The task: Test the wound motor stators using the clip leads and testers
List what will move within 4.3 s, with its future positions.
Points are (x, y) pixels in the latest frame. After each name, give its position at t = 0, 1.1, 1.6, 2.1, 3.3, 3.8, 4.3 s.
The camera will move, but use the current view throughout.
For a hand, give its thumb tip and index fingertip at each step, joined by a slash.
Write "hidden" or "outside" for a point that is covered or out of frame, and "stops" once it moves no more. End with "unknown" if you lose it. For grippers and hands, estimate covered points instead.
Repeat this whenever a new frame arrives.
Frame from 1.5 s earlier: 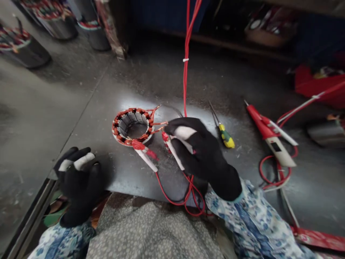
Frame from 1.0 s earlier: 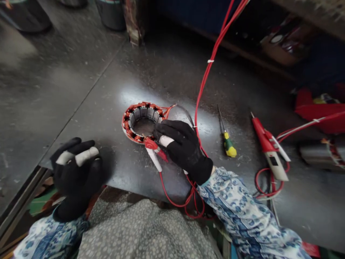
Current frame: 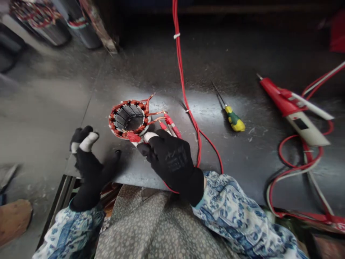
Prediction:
red test clip with long white sleeve: (136, 140) (150, 165) (172, 162) (175, 167) (155, 152) (167, 163) (167, 163)
left hand: (117, 150)/(101, 133) (113, 167)/(117, 158) (140, 147)/(131, 139) (140, 141)/(146, 139) (136, 149)/(139, 146) unknown
right hand: (139, 145)/(142, 139) (202, 140)/(202, 139) (159, 167)/(164, 159) (162, 164)/(165, 149) (145, 156)/(150, 165) (194, 128)/(191, 138) (181, 126)/(185, 129)

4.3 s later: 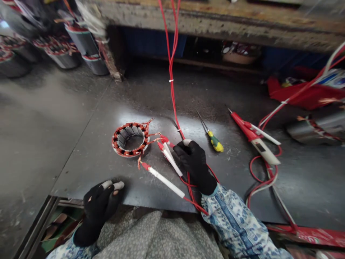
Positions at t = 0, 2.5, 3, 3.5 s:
red test clip with long white sleeve: (162, 179) (162, 179) (160, 169) (202, 158)
red test clip with white sleeve: (169, 158) (169, 158) (192, 148) hidden
red test clip with white sleeve: (168, 147) (168, 147) (195, 143) hidden
red high-voltage probe with white handle: (252, 137) (252, 137) (252, 137) (246, 129)
right hand: (175, 145)/(178, 148) (185, 140)/(175, 143) (183, 155)/(191, 141) (256, 145)/(258, 137)

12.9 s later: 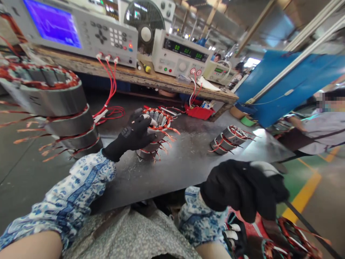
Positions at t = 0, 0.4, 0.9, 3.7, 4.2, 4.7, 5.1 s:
red high-voltage probe with white handle: hidden hidden hidden hidden (136, 172) (155, 159) (167, 151)
white ground clip on thin red wire: (168, 109) (168, 109) (168, 109) (168, 109) (147, 131) (113, 164) (108, 180)
stack of three wound stators: (154, 134) (151, 133) (147, 129) (134, 121) stops
left hand: (158, 137)/(154, 131) (156, 130)/(154, 128) (131, 133)/(145, 143) (144, 154)/(145, 150) (152, 153)/(151, 147) (110, 170)/(117, 162) (107, 193)/(102, 187)
right hand: (206, 159)/(196, 165) (187, 149)/(183, 158) (175, 147)/(169, 145) unknown

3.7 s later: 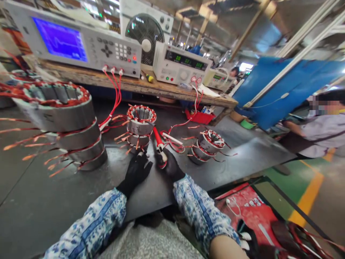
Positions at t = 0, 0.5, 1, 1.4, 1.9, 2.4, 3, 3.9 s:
red high-voltage probe with white handle: hidden (145, 184) (161, 171) (172, 162) (128, 140) (116, 161) (123, 173) (119, 157)
white ground clip on thin red wire: (172, 139) (153, 153) (119, 179) (109, 202) (91, 186) (84, 186) (93, 202) (87, 180)
left hand: (149, 162)/(150, 157) (157, 160)/(155, 154) (118, 181)/(124, 173) (116, 206)/(111, 200) (92, 176)/(107, 180) (88, 165)/(92, 175) (100, 178)/(100, 190) (88, 161)/(93, 173)

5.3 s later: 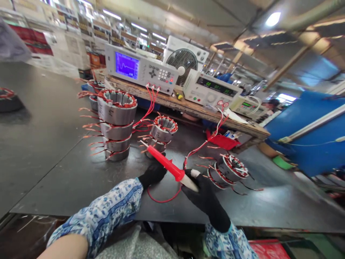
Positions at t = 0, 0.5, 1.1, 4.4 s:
red high-voltage probe with white handle: (171, 167) (180, 168) (171, 165) (177, 196)
white ground clip on thin red wire: hidden (159, 177) (150, 176) (185, 208)
right hand: (182, 184)/(181, 174) (193, 180)/(191, 170) (187, 178)/(184, 169) (195, 219)/(192, 206)

